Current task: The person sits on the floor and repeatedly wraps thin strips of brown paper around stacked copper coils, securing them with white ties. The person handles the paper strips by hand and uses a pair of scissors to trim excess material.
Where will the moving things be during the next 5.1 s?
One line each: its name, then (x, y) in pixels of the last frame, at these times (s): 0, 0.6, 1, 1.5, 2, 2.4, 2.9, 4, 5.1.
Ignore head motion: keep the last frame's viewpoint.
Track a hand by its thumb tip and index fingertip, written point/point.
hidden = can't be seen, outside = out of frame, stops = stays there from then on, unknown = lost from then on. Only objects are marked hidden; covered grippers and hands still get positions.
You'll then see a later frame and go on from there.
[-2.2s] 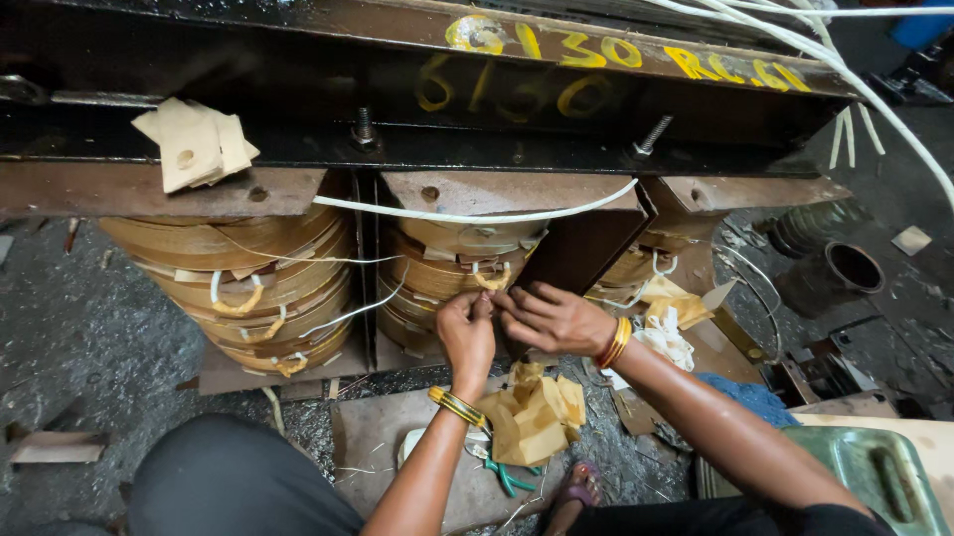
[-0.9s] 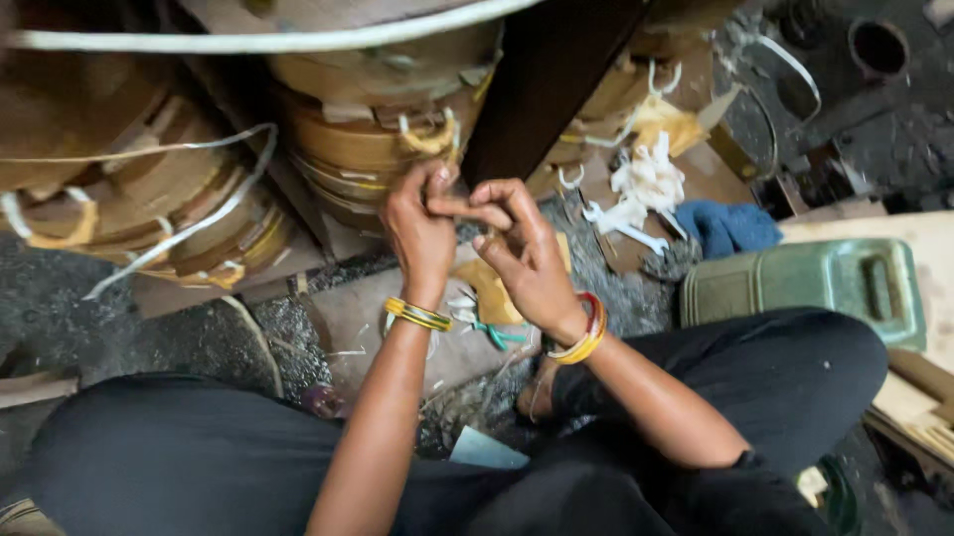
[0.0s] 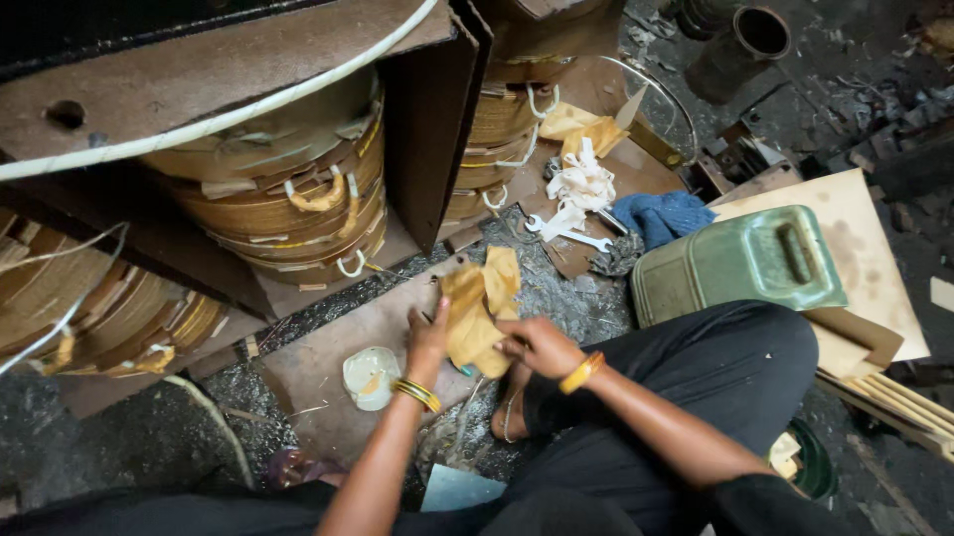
folded brown paper strip: (473, 328) (495, 328) (570, 317) (612, 313) (635, 303) (660, 306) (612, 318) (594, 325) (610, 319)
ragged brown paper offcut: hidden hidden hidden (495, 344) (514, 331) (486, 370) (410, 418) stops
left hand: (449, 298)/(441, 300) (423, 299)/(413, 285) (476, 302)/(461, 299) (534, 306)/(526, 305) (532, 277)/(527, 291) (538, 278)/(547, 236) (559, 303)/(564, 283) (545, 329)/(542, 287) (544, 340)/(576, 326)
right hand: (500, 347)/(495, 336) (561, 349)/(550, 347) (583, 325)/(576, 311) (649, 275)/(651, 268) (716, 265)/(707, 265) (728, 290)/(721, 284) (678, 306)/(674, 295) (658, 334)/(666, 308) (698, 297)/(669, 284)

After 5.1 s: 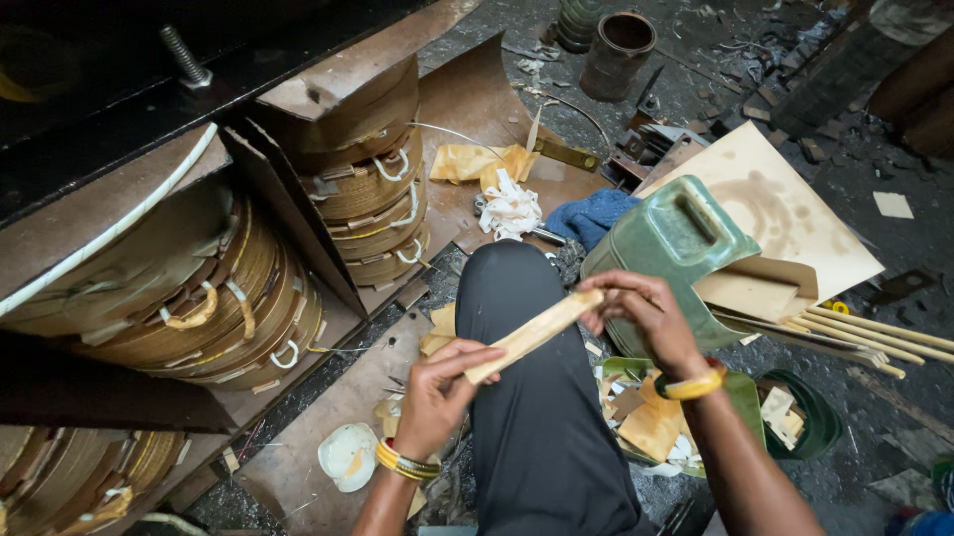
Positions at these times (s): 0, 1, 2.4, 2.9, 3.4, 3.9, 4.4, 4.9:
folded brown paper strip: (532, 335) (279, 452) (314, 449) (297, 445) (295, 420) (294, 419) (322, 420) (296, 430)
left hand: (479, 373)/(502, 352) (249, 506)/(257, 476) (297, 457)/(280, 410) (235, 450)/(201, 417) (259, 449)/(242, 417) (269, 429)/(251, 391) (288, 407)/(302, 388) (236, 415)/(243, 401)
right hand: (608, 289)/(580, 286) (407, 425)/(390, 391) (323, 460)/(315, 445) (345, 455)/(356, 447) (363, 442)/(327, 384) (304, 466)/(285, 404) (302, 424)/(308, 440) (340, 456)/(352, 469)

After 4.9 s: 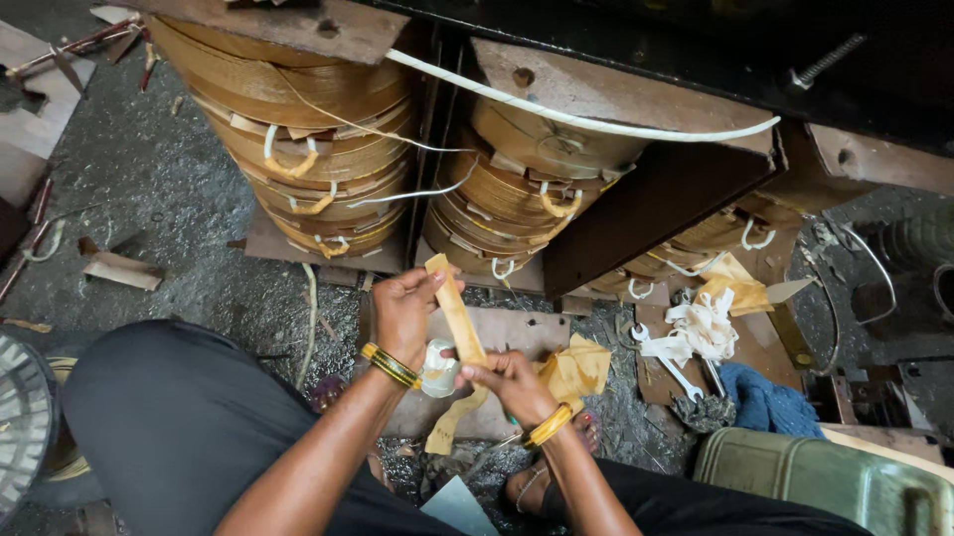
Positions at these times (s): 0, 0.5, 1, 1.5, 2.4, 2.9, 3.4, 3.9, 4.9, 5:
folded brown paper strip: (459, 323) (452, 371) (454, 374) (500, 345) (469, 331) (460, 325) (466, 325) (486, 304) (475, 295) (473, 290)
left hand: (441, 274)/(452, 269) (470, 313)/(477, 302) (460, 325)/(471, 308) (485, 300)/(480, 287) (481, 277)/(476, 279) (458, 276)/(458, 266) (459, 275)/(458, 266) (471, 275)/(461, 273) (461, 302)/(470, 279) (465, 281)/(460, 265)
right hand: (464, 370)/(459, 386) (509, 346)/(505, 325) (513, 356)/(503, 326) (506, 317)/(498, 322) (474, 299)/(470, 297) (458, 290)/(453, 281) (454, 284)/(446, 279) (461, 282)/(454, 292) (464, 277)/(451, 282) (466, 278)/(455, 283)

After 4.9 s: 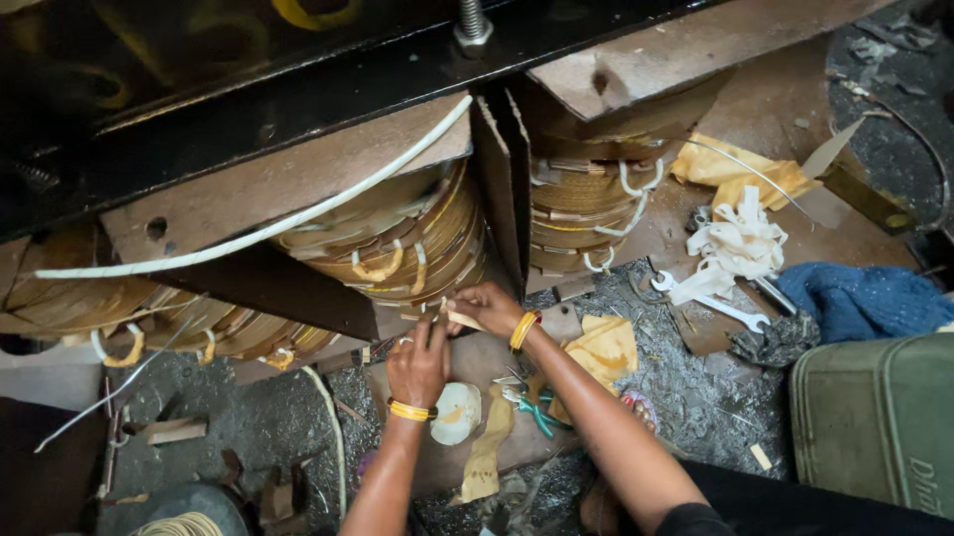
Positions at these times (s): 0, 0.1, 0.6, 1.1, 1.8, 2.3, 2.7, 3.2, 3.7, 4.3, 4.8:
folded brown paper strip: (464, 320) (459, 317) (472, 305) (483, 290) (466, 286) (470, 282) (460, 283) (455, 286) (468, 297) (475, 306) (494, 319)
left hand: (445, 337)/(441, 313) (436, 318)/(425, 305) (453, 310)/(450, 304) (477, 304)/(470, 295) (465, 305)/(445, 298) (479, 301)/(472, 300) (473, 318)/(457, 305) (474, 309)/(464, 311) (463, 302)/(468, 305) (482, 306)/(476, 302) (492, 303)/(497, 303)
right hand: (452, 305)/(444, 313) (454, 305)/(448, 314) (478, 314)/(485, 319) (484, 282)/(489, 286) (492, 311)/(476, 298) (475, 309)/(461, 299) (473, 300)/(469, 294) (478, 292)/(482, 294) (479, 293)/(483, 295) (482, 291)/(480, 292) (477, 303)/(460, 292)

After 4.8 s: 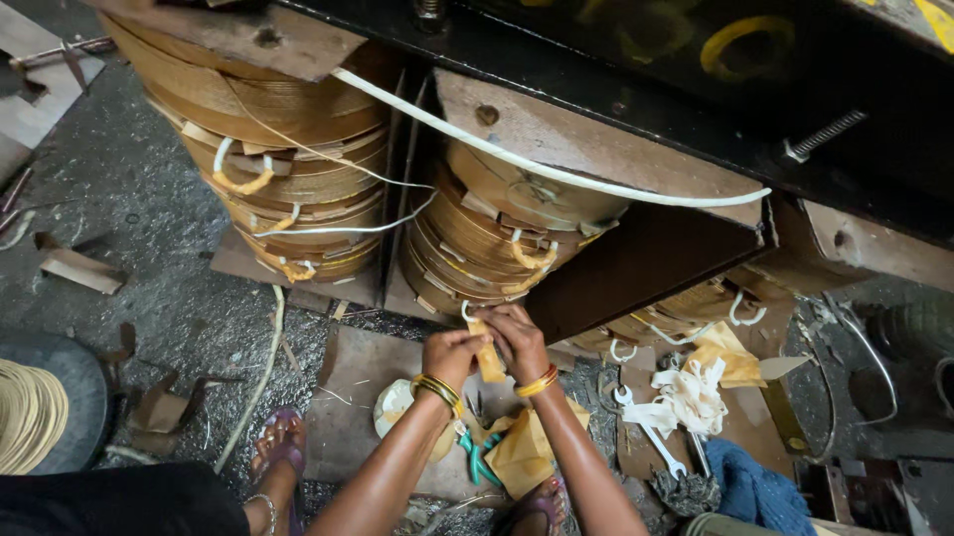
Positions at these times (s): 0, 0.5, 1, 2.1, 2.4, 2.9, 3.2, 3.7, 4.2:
folded brown paper strip: (486, 351) (470, 296) (477, 309) (471, 321) (470, 328) (463, 343) (460, 343) (457, 317) (462, 315)
left hand: (484, 336)/(487, 338) (470, 320)/(466, 314) (481, 313)/(473, 313) (455, 318)/(455, 308) (464, 326)/(465, 333) (473, 336)/(471, 341) (466, 337)/(468, 343) (442, 327)/(446, 317) (462, 316)/(454, 312)
right hand: (487, 330)/(480, 312) (486, 318)/(485, 308) (484, 331)/(484, 312) (480, 324)/(474, 313) (484, 332)/(475, 315) (473, 336)/(469, 315) (483, 345)/(466, 312) (468, 326)/(467, 321) (468, 332)/(478, 315)

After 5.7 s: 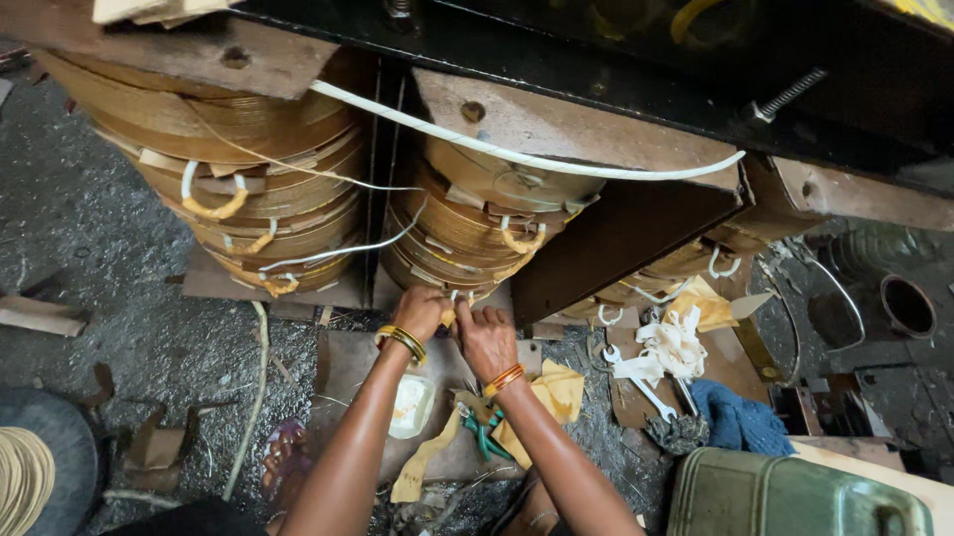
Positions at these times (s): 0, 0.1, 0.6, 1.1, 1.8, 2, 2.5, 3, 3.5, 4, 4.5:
folded brown paper strip: (449, 316) (448, 316) (454, 308) (468, 301) stops
left hand: (449, 301)/(446, 306) (449, 300)/(447, 304) (448, 304)/(452, 297) (457, 299)/(460, 299) (457, 296)/(463, 298) (463, 295)/(467, 296) (469, 296)/(473, 289) (473, 297)/(470, 294) (467, 307)/(463, 302) (460, 309)/(459, 298) (469, 304)/(470, 296)
right hand: (456, 322)/(464, 314) (458, 321)/(461, 313) (466, 323)/(462, 305) (417, 453)/(418, 427) (403, 448)/(400, 417) (473, 392)/(481, 357) (472, 296)/(487, 287) (496, 295)/(502, 294) (488, 340)/(483, 312) (468, 318)/(476, 304) (481, 312)/(480, 293)

